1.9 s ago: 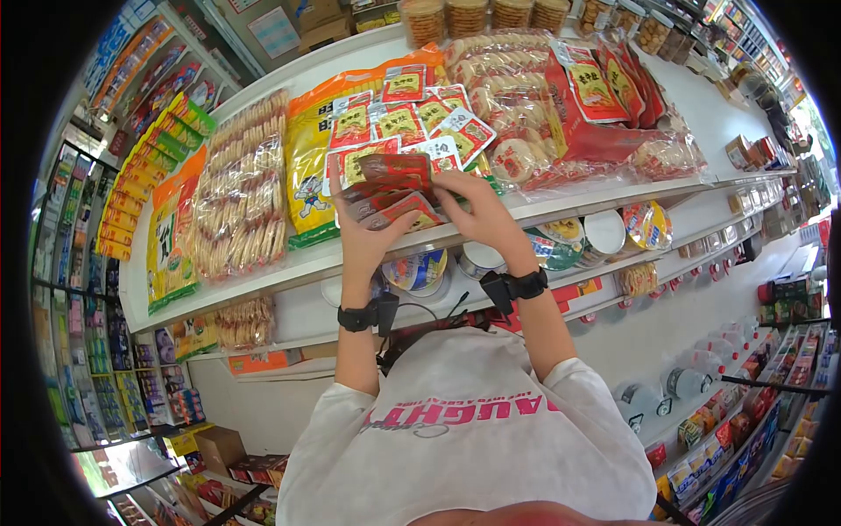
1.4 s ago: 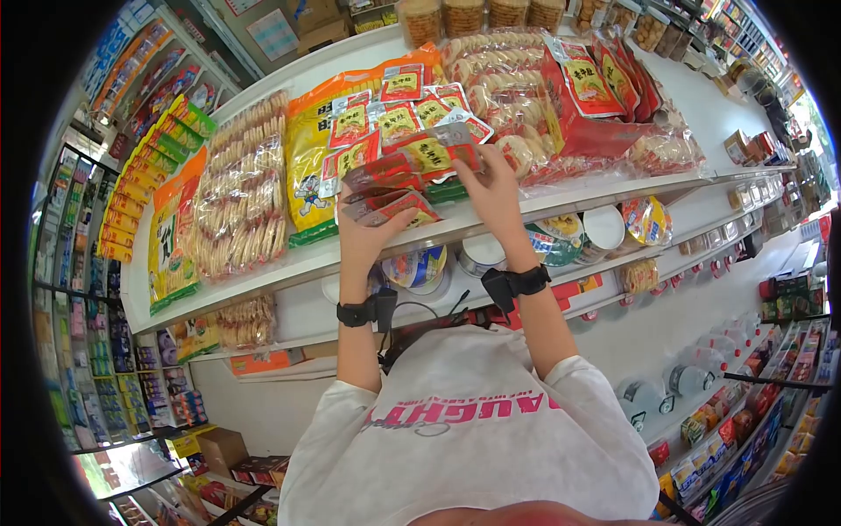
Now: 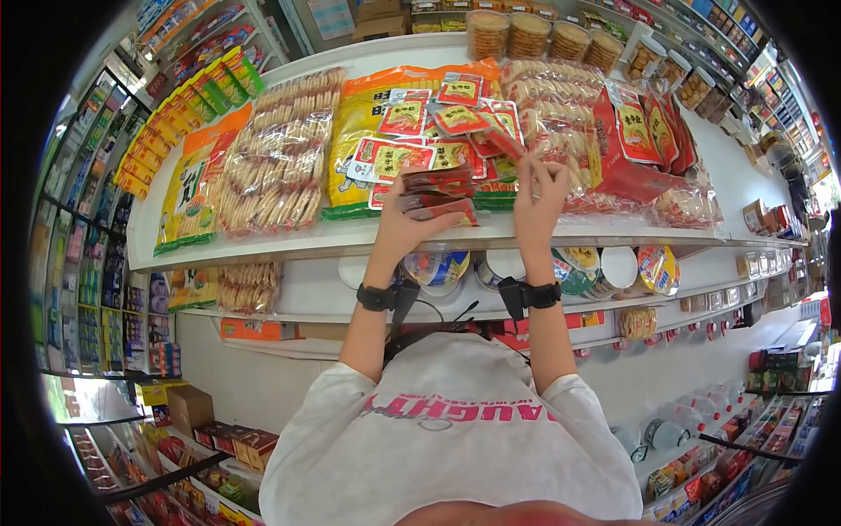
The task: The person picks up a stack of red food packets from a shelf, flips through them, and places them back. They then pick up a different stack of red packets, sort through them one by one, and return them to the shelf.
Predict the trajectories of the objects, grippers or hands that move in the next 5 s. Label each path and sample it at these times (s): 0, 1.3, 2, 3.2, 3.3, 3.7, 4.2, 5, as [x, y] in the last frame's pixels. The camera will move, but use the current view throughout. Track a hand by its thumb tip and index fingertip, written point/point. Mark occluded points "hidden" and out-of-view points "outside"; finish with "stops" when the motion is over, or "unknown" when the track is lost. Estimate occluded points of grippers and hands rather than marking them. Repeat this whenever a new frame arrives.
red and yellow snack packet: [393, 160] [393, 160] [393, 160] [453, 159] [463, 158] [456, 172] hidden hidden
red and yellow snack packet: [499, 137] [442, 161] hidden hidden hidden hidden hidden hidden
left hand: [460, 219]/[435, 175] [456, 222]/[439, 182] [458, 223]/[437, 169] [450, 237]/[441, 192] [451, 241]/[443, 194] [450, 236]/[447, 186] [454, 233]/[420, 155] [450, 233]/[431, 181]
right hand: [526, 168]/[530, 163] [485, 190]/[484, 181] [503, 133]/[450, 131] [466, 175]/[472, 141] [470, 172]/[481, 145] [478, 179]/[473, 179] [478, 188]/[463, 176] [476, 197]/[474, 178]

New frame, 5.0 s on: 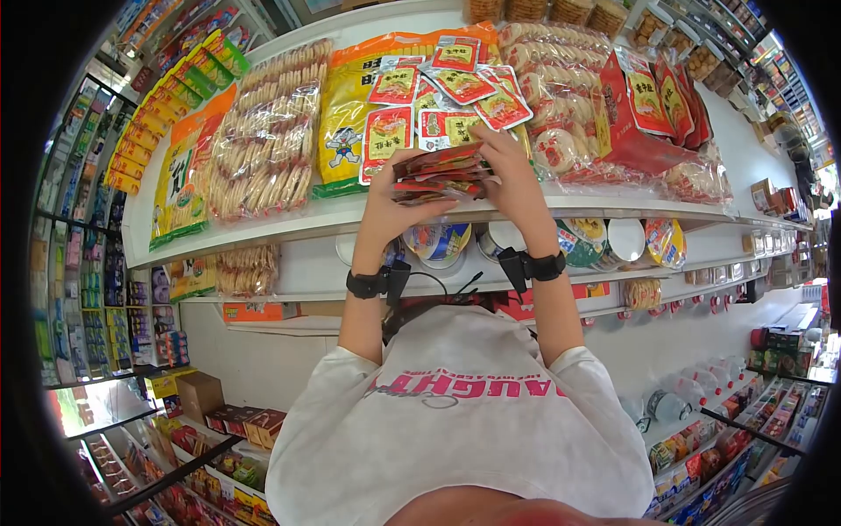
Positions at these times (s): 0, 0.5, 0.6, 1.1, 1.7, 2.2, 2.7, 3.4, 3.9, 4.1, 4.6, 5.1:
stack of red snack packets: [442, 174] [438, 176] [439, 175] [442, 172] [442, 179] [443, 184] [444, 174] [426, 148] [468, 143] [471, 150] [462, 147] [463, 148]
red and yellow snack packet: [449, 129] [439, 125] [441, 125] [445, 129] [451, 135] [498, 121] [470, 136] hidden hidden hidden hidden hidden
left hand: [449, 207]/[426, 152] [452, 206]/[429, 156] [453, 207]/[430, 156] [449, 207]/[427, 155] [447, 211]/[431, 164] [451, 216]/[439, 163] [443, 209]/[428, 155] [444, 183]/[418, 144] [476, 182]/[430, 124] [478, 197]/[438, 125] [474, 192]/[444, 141] [446, 140]/[458, 124]
right hand: [476, 167]/[473, 147] [479, 166]/[466, 130] [481, 162]/[475, 139] [485, 150]/[478, 143] [475, 160]/[461, 146] [487, 159]/[494, 123] [482, 161]/[475, 141] [433, 200]/[450, 137] [469, 198]/[505, 125] [472, 201]/[506, 123] [463, 200]/[487, 139] [452, 180]/[512, 93]

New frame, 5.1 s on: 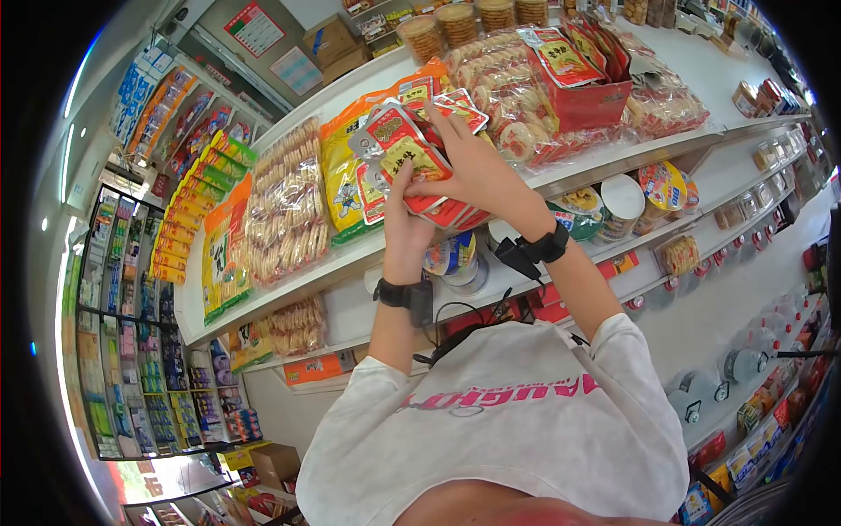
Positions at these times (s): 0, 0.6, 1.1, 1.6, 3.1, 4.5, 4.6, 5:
stack of red snack packets: [418, 164] [421, 174] [420, 163] [437, 168] [425, 179] [452, 182] [450, 184] [432, 180]
left hand: [405, 163]/[415, 149] [388, 170]/[403, 154] [387, 180]/[397, 158] [416, 181]/[423, 160] [391, 176]/[412, 155] [429, 171]/[447, 160] [426, 171]/[446, 160] [408, 171]/[422, 158]
right hand: [411, 189]/[433, 109] [481, 153]/[492, 133] [449, 186]/[471, 154] [480, 157]/[514, 134] [470, 192]/[473, 184] [474, 122]/[478, 114] [480, 113]/[485, 107] [479, 132]/[497, 109]

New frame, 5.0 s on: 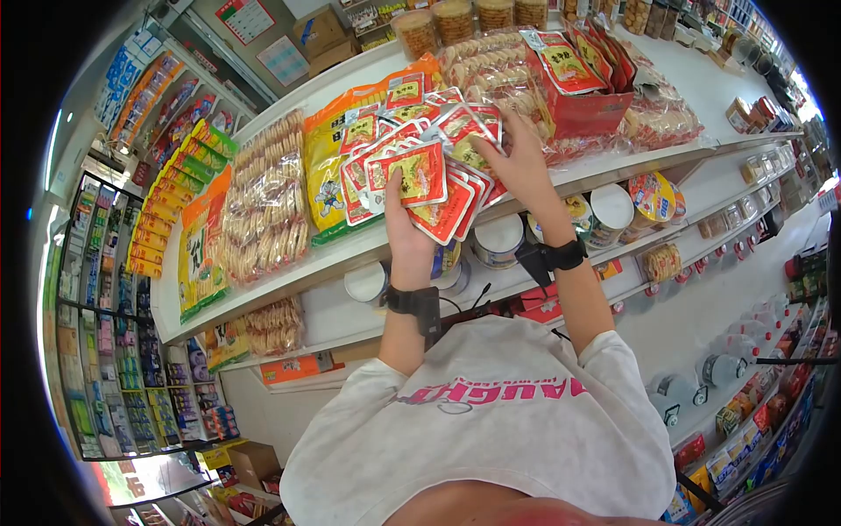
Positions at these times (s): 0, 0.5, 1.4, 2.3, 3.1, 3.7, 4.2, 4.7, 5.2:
stack of red snack packets: [420, 181] [368, 161] [416, 168] [482, 112] [549, 39] [552, 34] [547, 42] [555, 40] [559, 44]
left hand: [397, 171]/[411, 158] [373, 163]/[356, 151] [445, 204]/[415, 159] [506, 133]/[496, 109] [561, 34]/[561, 22] [546, 11]/[545, 7] [549, 23]/[537, 13] [553, 17]/[534, 3] [564, 22]/[544, 7]
right hand: [475, 135]/[494, 111] [416, 181]/[453, 93] [430, 209]/[446, 125] [491, 168]/[531, 73] [547, 117]/[585, 39] [561, 102]/[587, 39] [577, 97]/[584, 58] [583, 96]/[592, 50] [587, 100]/[595, 58]

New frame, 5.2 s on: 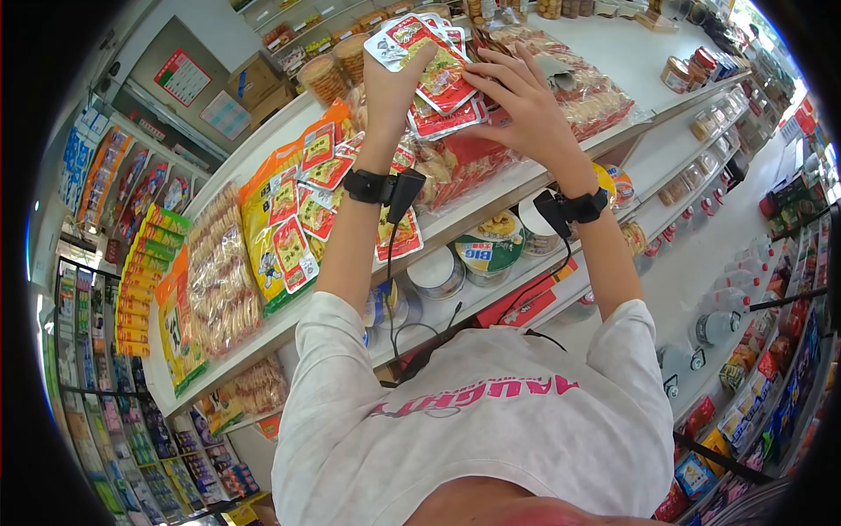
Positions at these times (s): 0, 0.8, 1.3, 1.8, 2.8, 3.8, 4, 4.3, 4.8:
stack of red snack packets: [428, 72] [434, 73] [445, 72] [445, 71] [435, 74] [430, 72] [430, 71] [440, 62] [438, 72]
red cardboard display box: [493, 120] [493, 120] [479, 130] [491, 127] [433, 128] [417, 158] stops
left hand: [430, 45]/[411, 34] [367, 39]/[390, 35] [374, 40]/[412, 29] [376, 34]/[410, 29] [423, 101]/[390, 51] [399, 81]/[380, 53] [423, 90]/[392, 50] [436, 70]/[420, 32] [424, 82]/[413, 50]
right hand: [469, 125]/[467, 77] [473, 124]/[479, 88] [437, 132]/[496, 85] [448, 131]/[497, 85] [462, 110]/[478, 73] [447, 109]/[469, 53] [444, 112]/[469, 52] [444, 100]/[483, 59] [450, 98]/[473, 54]

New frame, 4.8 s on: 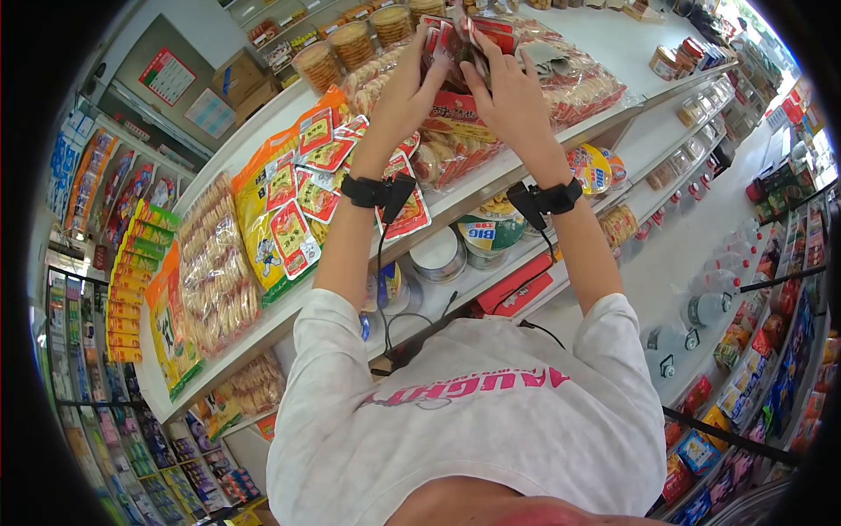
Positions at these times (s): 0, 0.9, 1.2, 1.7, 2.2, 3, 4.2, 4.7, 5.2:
stack of red snack packets: [451, 50] [467, 58] [455, 54] [457, 52] [459, 53] [456, 53] [440, 62] [467, 60] [469, 63]
red cardboard display box: [452, 108] [452, 108] [452, 108] [452, 108] [452, 108] [452, 108] [452, 108] [476, 116] [473, 118]
left hand: [438, 58]/[425, 28] [456, 64]/[447, 29] [426, 62]/[414, 52] [477, 71]/[444, 33] [471, 67]/[434, 32] [434, 58]/[418, 33] [411, 76]/[406, 55] [485, 86]/[487, 47] [475, 97]/[479, 54]
right hand: [461, 75]/[484, 34] [479, 83]/[498, 53] [494, 82]/[510, 55] [486, 89]/[496, 64] [497, 70]/[506, 69] [455, 66]/[473, 24] [449, 69]/[458, 41] [506, 37]/[494, 28] [510, 33]/[505, 29]

